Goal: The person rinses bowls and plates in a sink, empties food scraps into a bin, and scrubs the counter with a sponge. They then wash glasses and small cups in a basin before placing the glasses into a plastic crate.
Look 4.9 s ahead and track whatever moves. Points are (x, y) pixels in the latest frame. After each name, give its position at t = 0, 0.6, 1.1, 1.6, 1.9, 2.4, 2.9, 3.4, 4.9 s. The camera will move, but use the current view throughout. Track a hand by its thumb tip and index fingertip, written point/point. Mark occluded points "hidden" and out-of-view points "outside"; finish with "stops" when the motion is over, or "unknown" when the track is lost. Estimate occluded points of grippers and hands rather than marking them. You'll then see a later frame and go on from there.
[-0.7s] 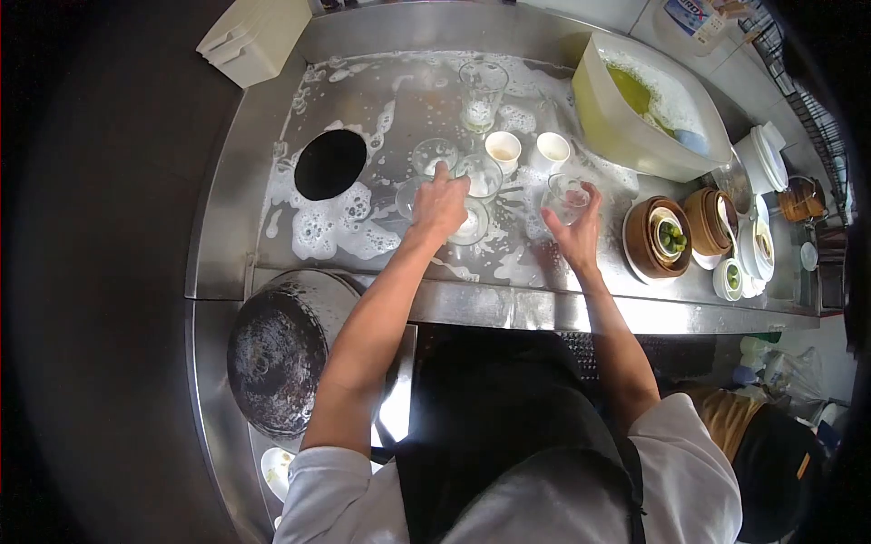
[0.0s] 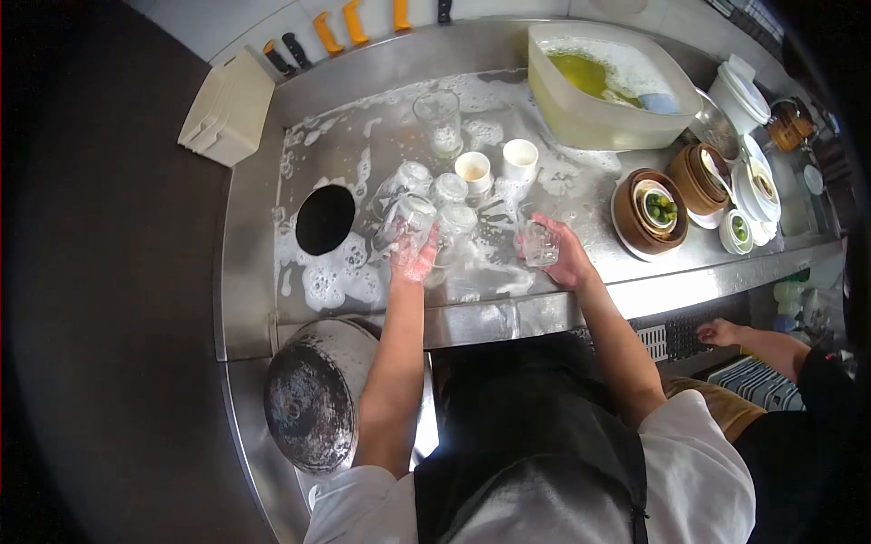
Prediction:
bunch of four clear glasses: (431, 207) (496, 152) (769, 191) (816, 216) (811, 214) (826, 210) (795, 208) (817, 174) (815, 179)
single clear drinking glass: (539, 243) (665, 191) (807, 279) (822, 315) (832, 291) (848, 276) (844, 253) (829, 211) (813, 198)
left hand: (404, 226)/(410, 208) (473, 150)/(488, 134) (764, 173)/(766, 174) (815, 209)/(814, 210) (810, 211)/(809, 208) (828, 211)/(826, 206) (798, 212)/(795, 206) (817, 175)/(815, 172) (817, 179)/(813, 173)
right hand: (551, 220)/(532, 217) (694, 192)/(666, 158) (813, 285)/(811, 259) (823, 311)/(826, 311) (832, 286)/(836, 288) unknown

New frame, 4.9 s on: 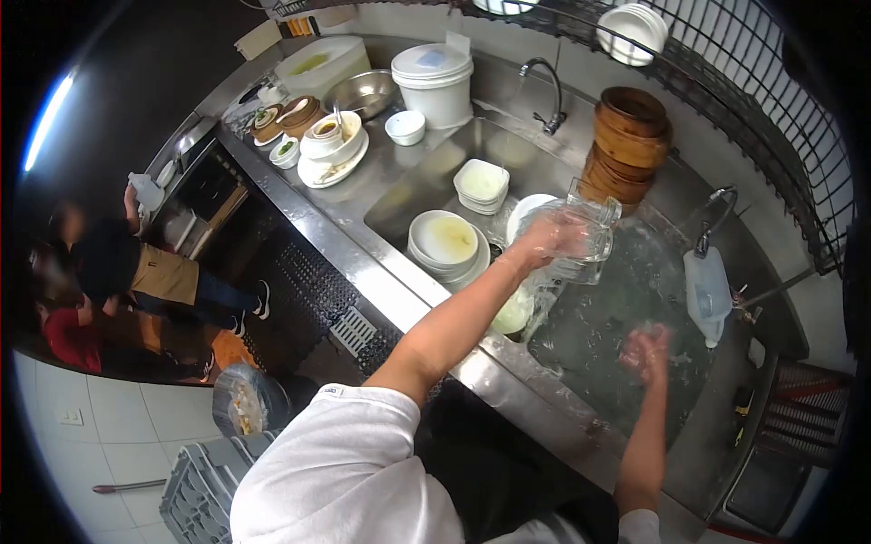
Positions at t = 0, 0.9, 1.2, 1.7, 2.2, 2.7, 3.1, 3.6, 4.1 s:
bunch of four clear glasses: (581, 235) (629, 256) (631, 331) (616, 319) (563, 258) (186, 436) outside outside outside
single clear drinking glass: (642, 348) (659, 398) (655, 413) (661, 374) (634, 305) (341, 345) (198, 437) (161, 488) (147, 485)
left hand: (582, 232)/(584, 224) (628, 269)/(632, 261) (619, 339)/(620, 328) (616, 324)/(621, 316) (554, 269)/(557, 249) (191, 448)/(184, 427) outside outside outside
right hand: (637, 338)/(652, 323) (672, 372)/(673, 373) (656, 392)/(663, 390) (680, 364)/(665, 356) (658, 294)/(632, 282) (341, 329)/(324, 328) (184, 428)/(190, 432) (148, 490)/(154, 483) (134, 485)/(144, 484)

